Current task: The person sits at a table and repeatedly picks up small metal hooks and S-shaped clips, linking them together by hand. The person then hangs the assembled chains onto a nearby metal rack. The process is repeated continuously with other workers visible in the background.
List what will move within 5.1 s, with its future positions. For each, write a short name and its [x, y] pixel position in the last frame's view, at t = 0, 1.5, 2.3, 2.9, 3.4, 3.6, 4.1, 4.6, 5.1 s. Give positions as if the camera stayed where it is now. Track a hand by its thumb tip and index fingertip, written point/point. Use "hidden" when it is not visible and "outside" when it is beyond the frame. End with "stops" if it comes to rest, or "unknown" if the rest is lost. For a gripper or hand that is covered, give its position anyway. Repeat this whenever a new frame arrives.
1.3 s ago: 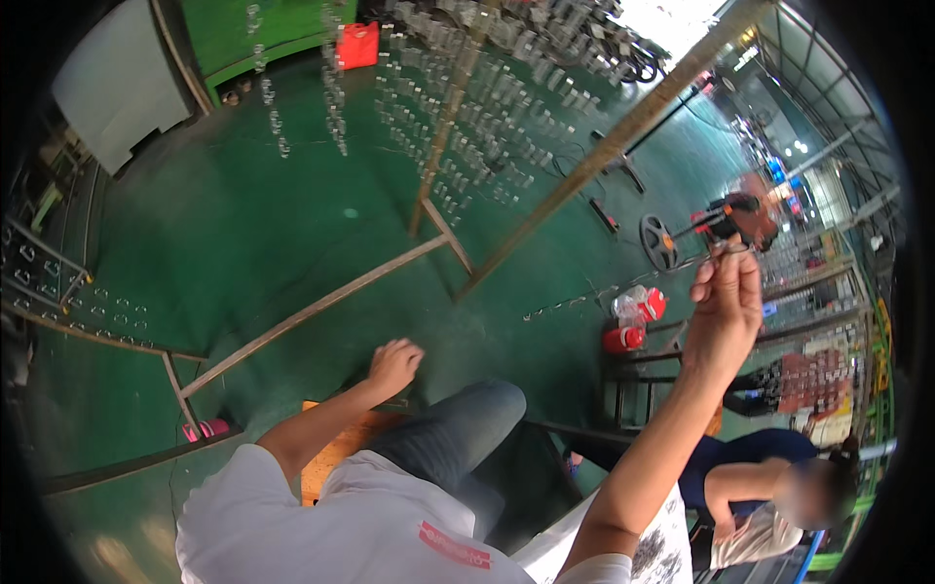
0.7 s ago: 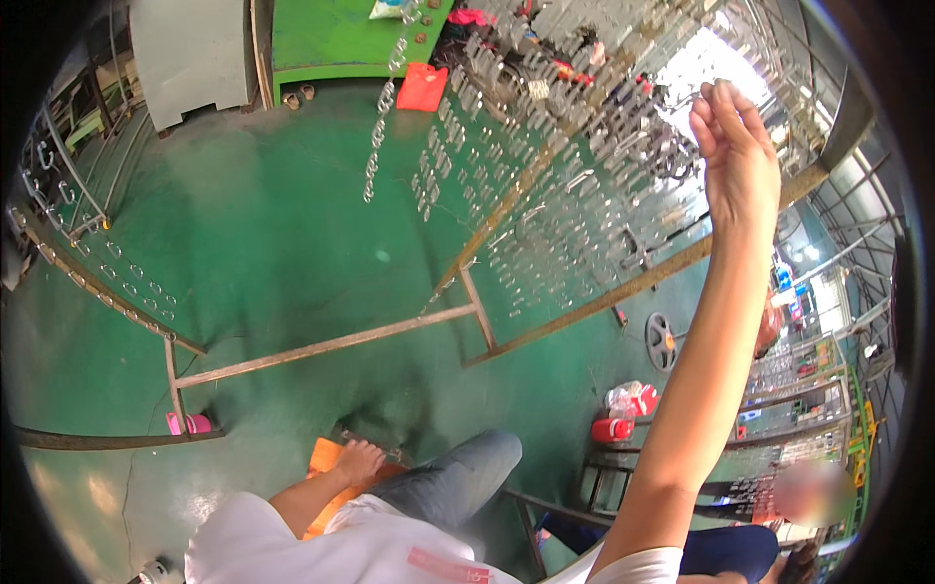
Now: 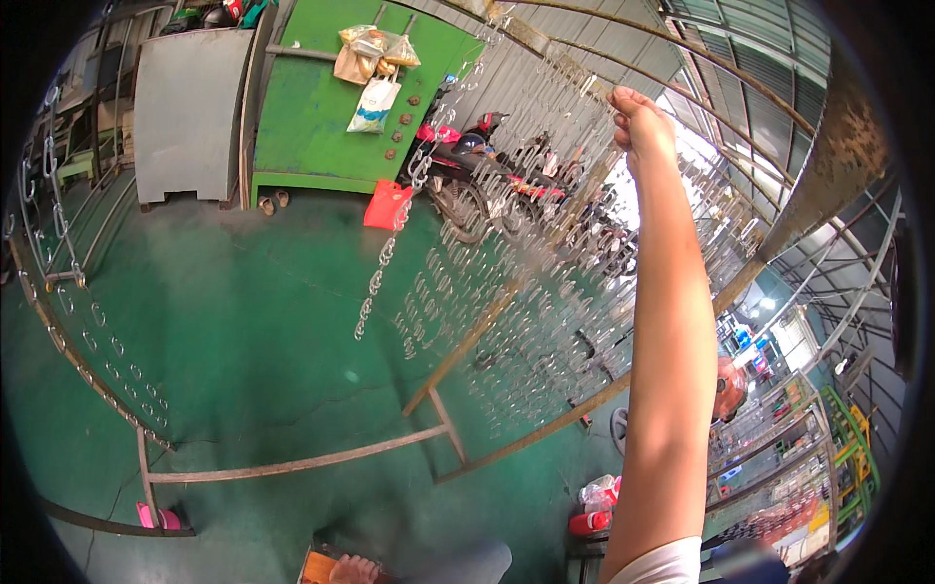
left hand: [377, 568]/[368, 568] [353, 551]/[342, 551] outside outside outside outside outside outside outside
right hand: [613, 89]/[614, 89] outside outside outside outside outside outside outside outside

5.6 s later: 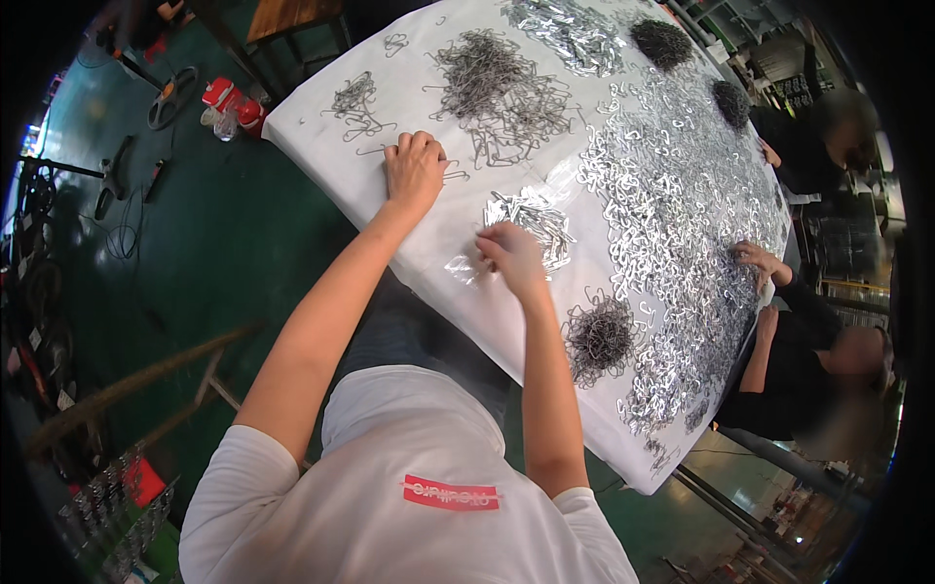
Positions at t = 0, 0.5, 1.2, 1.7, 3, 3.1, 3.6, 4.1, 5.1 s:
small bunch of silver clips: [481, 241] [505, 263] [521, 317] [544, 316] [550, 325] [550, 318] hidden hidden hidden
left hand: [443, 164]/[440, 156] [495, 263]/[506, 247] [516, 312]/[516, 310] [468, 269]/[485, 262] [471, 276]/[484, 267] [471, 269]/[485, 263] [504, 270]/[513, 257] [494, 235]/[508, 223] [518, 290]/[520, 277]
right hand: [480, 244]/[481, 239] [514, 268]/[508, 261] [527, 325]/[530, 316] [548, 330]/[548, 312] [555, 332]/[558, 315] [553, 326]/[559, 312] [555, 332]/[550, 331] [547, 322]/[544, 319] [538, 289]/[534, 285]

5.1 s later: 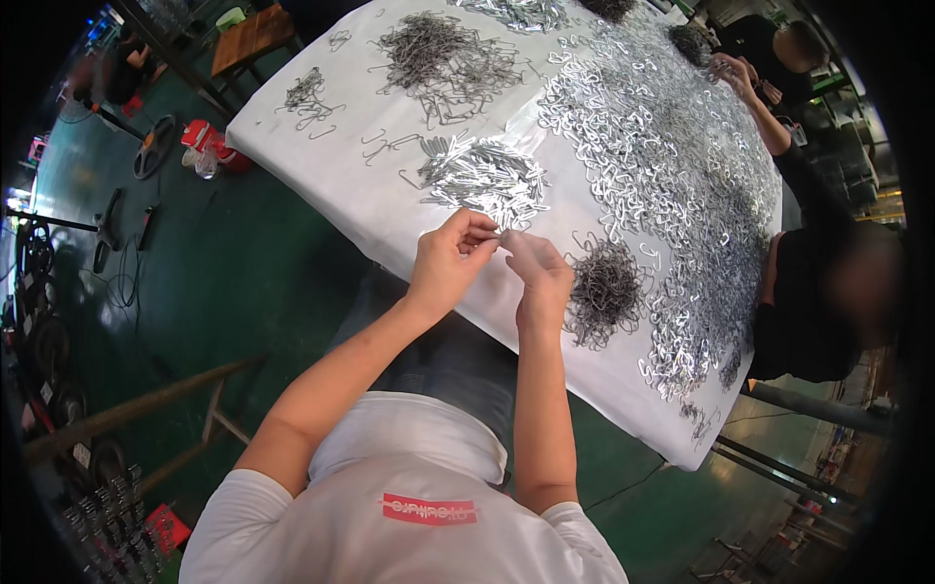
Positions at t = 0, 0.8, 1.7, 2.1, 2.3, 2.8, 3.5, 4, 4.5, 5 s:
short chain of metal hooks and clips: hidden hidden hidden hidden [429, 188] [491, 181] [420, 162] [327, 131] [305, 161] [322, 197]
thin dark wire hook: hidden hidden [364, 138] [364, 138] [364, 138] [364, 138] [377, 138] [384, 138] [482, 160] [482, 184]
silver S-shaped clip: hidden [492, 185] [366, 139] [401, 177] hidden hidden hidden hidden hidden hidden
silver S-shaped clip: hidden hidden hidden hidden hidden [440, 204] [423, 138] hidden hidden hidden
left hand: [492, 240]/[492, 226] [494, 189]/[492, 181] [362, 151]/[361, 141] [392, 190]/[394, 176] [417, 200]/[417, 188] [438, 213]/[439, 206] [416, 146]/[421, 141] [322, 114]/[323, 109] [288, 150]/[292, 138] [310, 189]/[314, 174]
right hand: [514, 235]/[511, 235] [517, 231]/[518, 233] [415, 185]/[427, 178] [415, 170]/[413, 176] [436, 170]/[434, 174] [496, 169]/[492, 171] [424, 164]/[428, 169] [391, 134]/[395, 126] [486, 166]/[492, 163] [486, 191]/[489, 183]

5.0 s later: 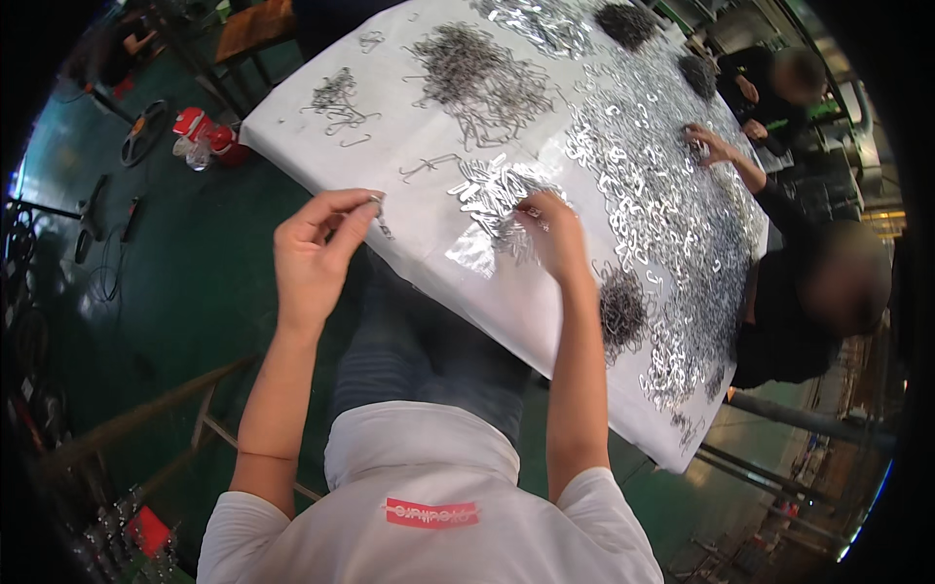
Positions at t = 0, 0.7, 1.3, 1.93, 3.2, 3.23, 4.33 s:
short chain of metal hooks and clips: [381, 220] [397, 265] [469, 298] [489, 305] [505, 319] [506, 318] [559, 300]
thin dark wire hook: [516, 210] [456, 205] [487, 303] [520, 319] hidden hidden hidden
left hand: [369, 212]/[372, 195] [406, 269]/[408, 255] [471, 303]/[476, 284] [493, 307]/[495, 277] [509, 322]/[512, 292] [510, 323]/[514, 292] [482, 212]/[483, 206]
right hand: [518, 217]/[521, 209] [456, 203]/[456, 204] [502, 294]/[501, 291] [536, 306]/[530, 305] [559, 315]/[555, 313] [557, 316]/[554, 313] [578, 290]/[583, 292]

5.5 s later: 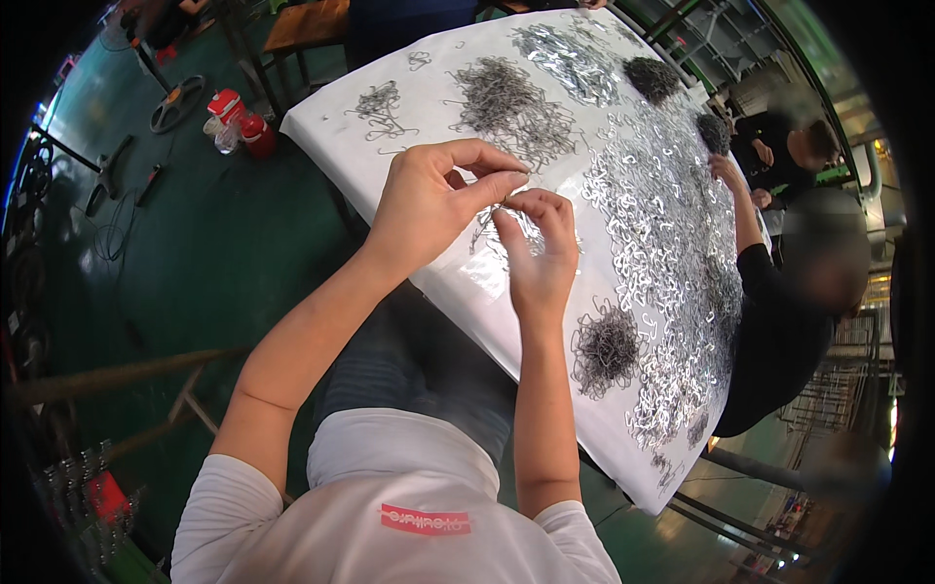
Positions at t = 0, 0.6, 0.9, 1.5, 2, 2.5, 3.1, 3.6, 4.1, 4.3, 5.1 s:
short chain of metal hooks and clips: [489, 222] [418, 260] [423, 314] [463, 345] [482, 354] [468, 349] [467, 327] [449, 328] [456, 342] [469, 351] [484, 357]
thin dark wire hook: hidden [453, 201] [449, 297] [477, 340] hidden hidden hidden hidden hidden hidden hidden
thin dark wire hook: hidden hidden hidden [462, 187] [462, 187] [462, 187] [462, 187] [460, 183] [482, 295] [474, 353] hidden
silver S-shaped clip: hidden hidden hidden hidden [489, 234] [483, 272] [465, 324] hidden hidden hidden hidden
left hand: [514, 179]/[517, 174] [407, 272]/[412, 256] [420, 325]/[425, 308] [452, 349]/[457, 321] [482, 241]/[489, 233] [476, 280]/[476, 273] [455, 330]/[461, 317] [443, 333]/[449, 320] [447, 346]/[455, 335] [455, 353]/[464, 342] [497, 257]/[499, 250]
right hand: [499, 209]/[508, 205] [453, 202]/[462, 198] [462, 282]/[473, 272] [482, 341]/[507, 335] [494, 362]/[516, 360] [479, 355]/[496, 352] [474, 329]/[488, 322] [471, 183]/[476, 180] [490, 289]/[492, 286] [484, 350]/[487, 344] [486, 367]/[498, 365]

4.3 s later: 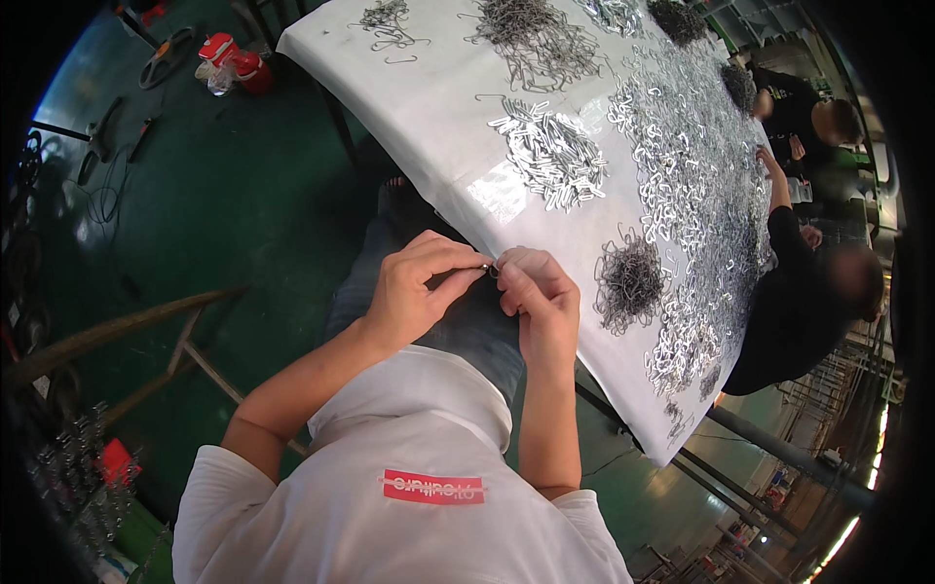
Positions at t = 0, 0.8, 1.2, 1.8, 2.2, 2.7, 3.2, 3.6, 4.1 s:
short chain of metal hooks and clips: [489, 269] [505, 277] [490, 287] [490, 263] [492, 254] [473, 249] [478, 260] [491, 270] [492, 269]
thin dark wire hook: [489, 96] [489, 96] [489, 96] [489, 96] [489, 96] [487, 94] [502, 241] [511, 255] [515, 257]
silver S-shaped clip: hidden hidden [513, 148] [499, 234] [492, 249] hidden hidden hidden hidden
left hand: [472, 272]/[483, 258] [517, 172]/[520, 166] [502, 160]/[505, 155] [493, 243]/[493, 232] [483, 259]/[484, 245] [465, 257]/[468, 246] [470, 267]/[472, 256] [477, 274]/[480, 264] [475, 271]/[479, 260]
right hand: [507, 267]/[510, 262] [508, 288]/[521, 286] [497, 290]/[507, 290] [483, 273]/[494, 270] [499, 254]/[514, 243] [494, 97]/[497, 91] [505, 249]/[519, 230] [509, 268]/[528, 258] [509, 269]/[530, 274]

